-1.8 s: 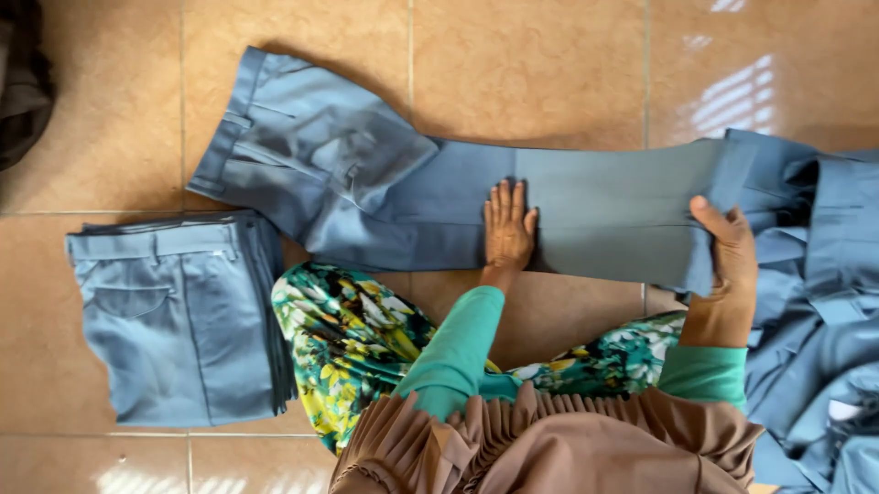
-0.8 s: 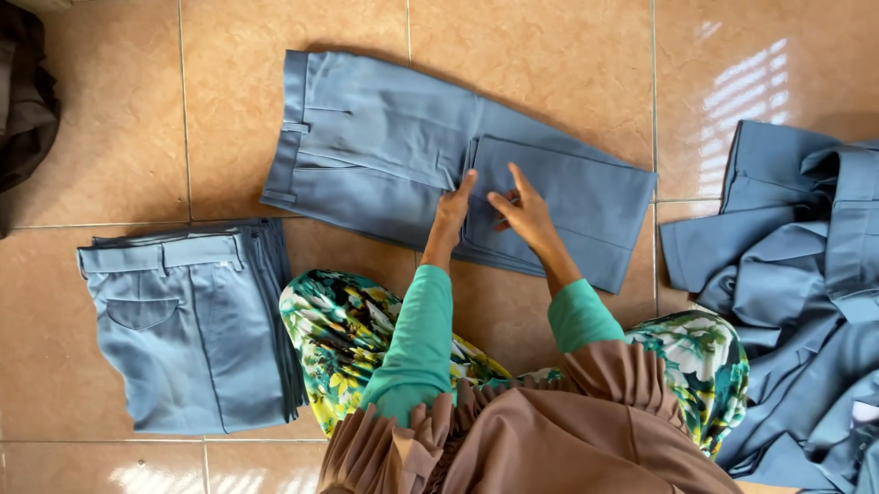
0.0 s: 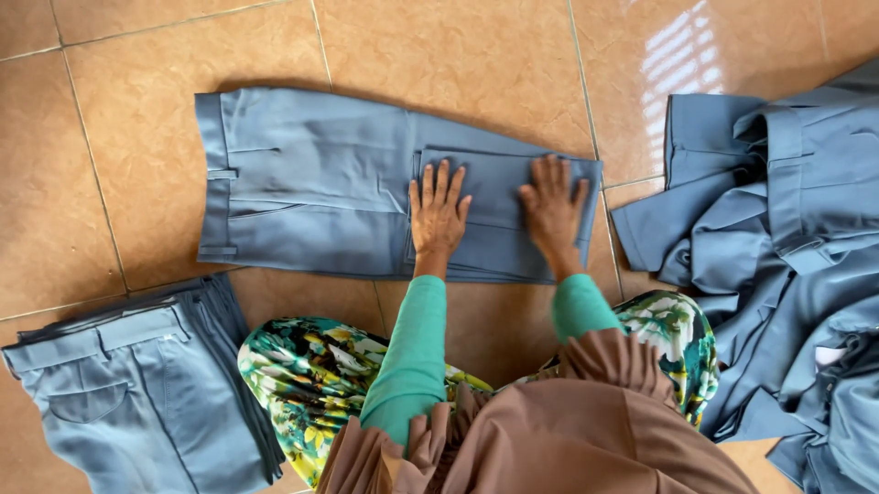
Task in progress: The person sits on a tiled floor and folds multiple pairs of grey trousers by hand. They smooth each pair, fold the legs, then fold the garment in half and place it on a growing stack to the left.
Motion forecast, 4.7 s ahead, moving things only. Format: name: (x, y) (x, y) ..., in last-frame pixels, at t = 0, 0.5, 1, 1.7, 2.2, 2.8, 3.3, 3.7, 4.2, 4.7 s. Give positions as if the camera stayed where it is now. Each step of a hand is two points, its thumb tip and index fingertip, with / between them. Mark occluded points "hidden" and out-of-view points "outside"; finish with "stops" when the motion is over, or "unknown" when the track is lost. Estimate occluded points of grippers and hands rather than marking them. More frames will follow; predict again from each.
blue-grey trousers: (398, 189) (398, 189) (402, 188) (464, 237) (442, 218) (447, 214) (439, 218) stops
left hand: (469, 195)/(462, 166) (459, 209)/(444, 180) (459, 256)/(432, 226) (531, 273)/(536, 252) (385, 234)/(379, 234) (384, 276)/(344, 251) (404, 238)/(389, 216) (431, 203)/(423, 171) (408, 192)/(383, 165) (387, 246)/(362, 228)
right hand: (523, 188)/(537, 158) (543, 209)/(559, 181) (572, 225)/(606, 205) (522, 231)/(544, 183) (498, 237)/(509, 212) (534, 216)/(558, 179) (470, 232)/(469, 206) (427, 196)/(425, 168) (476, 167)/(492, 132) (496, 233)/(512, 198)

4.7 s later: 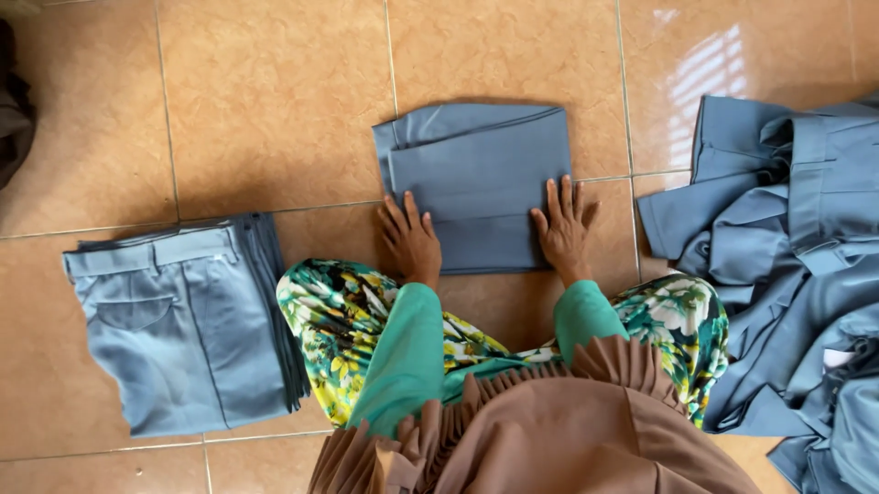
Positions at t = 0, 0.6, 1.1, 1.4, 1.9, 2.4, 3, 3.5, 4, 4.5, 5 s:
blue-grey trousers: (478, 188) (486, 190) (418, 234) (450, 189) (471, 185) stops
left hand: (426, 213)/(406, 193) (438, 235)/(408, 232) (414, 236)/(362, 236) (510, 153)/(469, 121) (495, 246)/(497, 229) (481, 237)/(480, 209) (472, 177)/(469, 148) (435, 150)/(415, 121) (470, 150)/(459, 119) (472, 150)/(462, 120) (402, 184)/(373, 166)
right hand: (531, 211)/(550, 181) (502, 283)/(520, 222) (491, 261)/(504, 270) (502, 254)/(534, 230) (538, 233)/(550, 221) (484, 223)/(496, 193) (471, 173)/(477, 144) (489, 158)/(495, 125) (539, 100)/(545, 76) (561, 100)/(569, 74) (562, 157)/(578, 138)

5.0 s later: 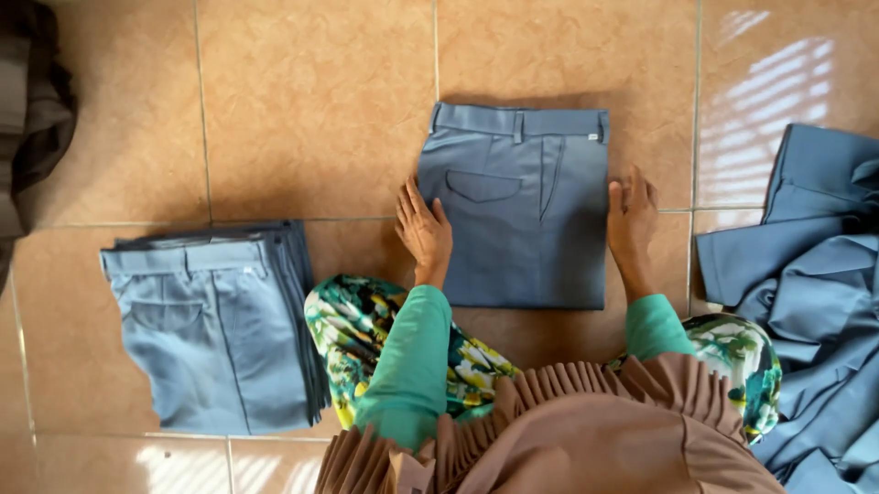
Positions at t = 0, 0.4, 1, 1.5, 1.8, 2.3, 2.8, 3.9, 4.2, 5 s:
blue-grey trousers: (516, 206) (524, 199) (524, 209) (376, 204) (213, 295) (236, 316) (206, 336) stops
left hand: (436, 201)/(407, 180) (473, 211)/(443, 211) (470, 211)/(445, 209) (323, 199)/(301, 189) (157, 301)/(132, 293) (195, 327)/(189, 332) (224, 304)/(185, 299) (300, 255)/(257, 240) (320, 249)/(277, 229) (526, 232)/(513, 198)
right hand: (613, 185)/(634, 165) (569, 197)/(598, 184) (569, 198)/(590, 191) (437, 193)/(456, 168) (265, 287)/(295, 276) (287, 324)/(307, 286) (220, 290)/(195, 271) (302, 243)/(288, 208) (327, 235)/(317, 200) (553, 229)/(583, 200)

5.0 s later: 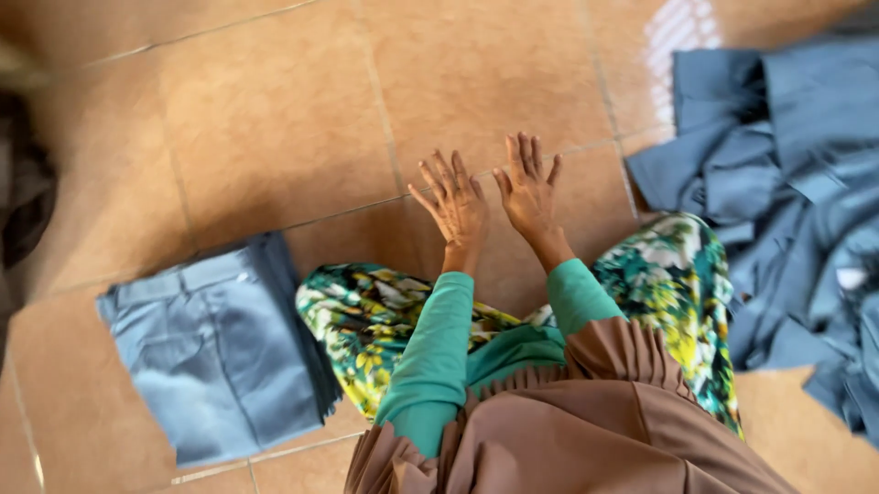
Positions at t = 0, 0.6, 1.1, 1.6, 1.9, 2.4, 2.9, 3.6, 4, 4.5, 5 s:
blue-grey trousers: hidden outside outside (878, 300) outside (845, 266) outside (784, 228) (679, 192) (545, 167) (518, 166)
left hand: (474, 181)/(453, 152) (738, 209)/(754, 177) (790, 286)/(795, 265) (734, 205)/(718, 197) (714, 140)/(724, 112) (746, 286)/(785, 274) (670, 108)/(683, 112) (589, 171)/(548, 150) (464, 136)/(427, 130) (303, 191)/(268, 202) (418, 200)/(418, 226)
right hand: (494, 170)/(510, 136) (735, 220)/(777, 206) (831, 289)/outside (709, 237)/(726, 219) (776, 262)/(796, 241) (857, 290)/outside outside (597, 228)/(607, 186) (540, 207)/(525, 159) (457, 225)/(422, 197) (443, 229)/(425, 200)

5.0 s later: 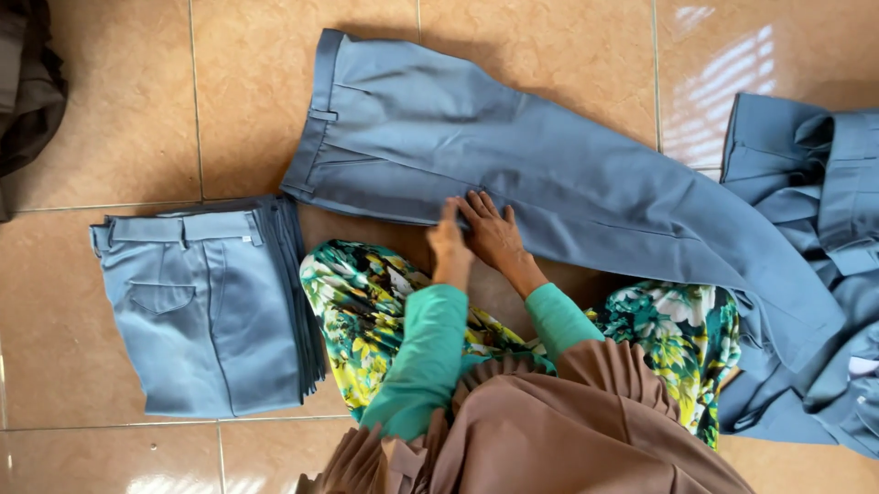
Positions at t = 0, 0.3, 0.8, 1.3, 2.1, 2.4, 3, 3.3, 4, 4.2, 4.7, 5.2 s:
blue-grey trousers: (563, 185) (572, 179) (504, 161) (463, 153) (448, 145) (451, 145) (448, 145) (445, 144) (448, 139) (448, 140) (446, 139) (469, 148)
left hand: (450, 198)/(442, 222) (479, 186)/(485, 197) (319, 168)/(338, 158) (388, 205)/(356, 221) (392, 160)/(410, 163) (396, 150)/(417, 155) (387, 149)/(408, 157) (386, 148)/(408, 155) (387, 158)/(403, 170) (386, 159)/(403, 171) (380, 161)/(404, 170) (444, 204)/(447, 236)
right hand: (469, 232)/(457, 199) (532, 243)/(525, 205) (515, 239)/(499, 205) (486, 214)/(474, 201) (587, 232)/(618, 224) (598, 203)/(611, 201) (567, 258)/(574, 263) (563, 230)/(582, 236) (583, 199)/(603, 188) (571, 188)/(590, 177) (560, 188)/(574, 188) (641, 197)/(655, 187)

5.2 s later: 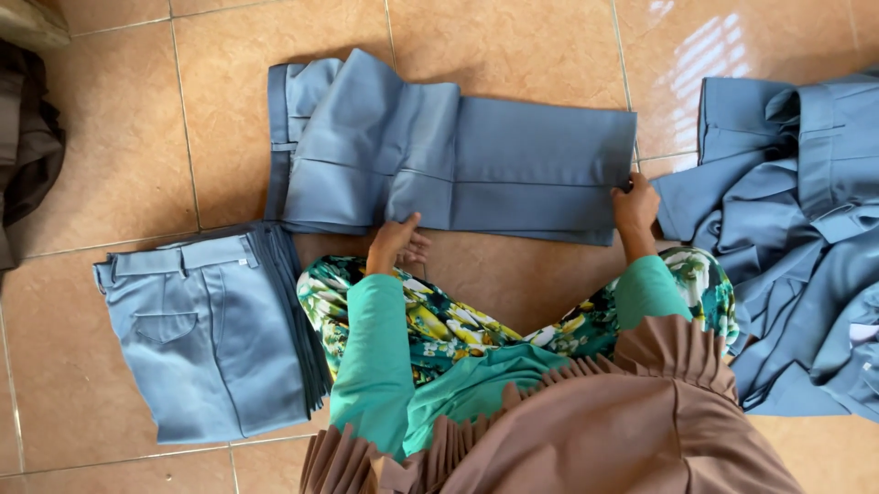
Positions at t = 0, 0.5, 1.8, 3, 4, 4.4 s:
blue-grey trousers: (439, 158) (439, 148) (426, 159) (430, 162) (430, 157) (471, 159)
left hand: (421, 214)/(428, 244) (429, 192)/(470, 179) (366, 192)/(359, 196) (471, 144)/(466, 116) (475, 183)/(457, 159) (526, 189)/(507, 170)
right hand: (614, 188)/(627, 177) (600, 93)/(621, 63) (594, 190)/(604, 184) (565, 153)/(582, 128) (587, 193)/(614, 186) (671, 152)/(681, 134)

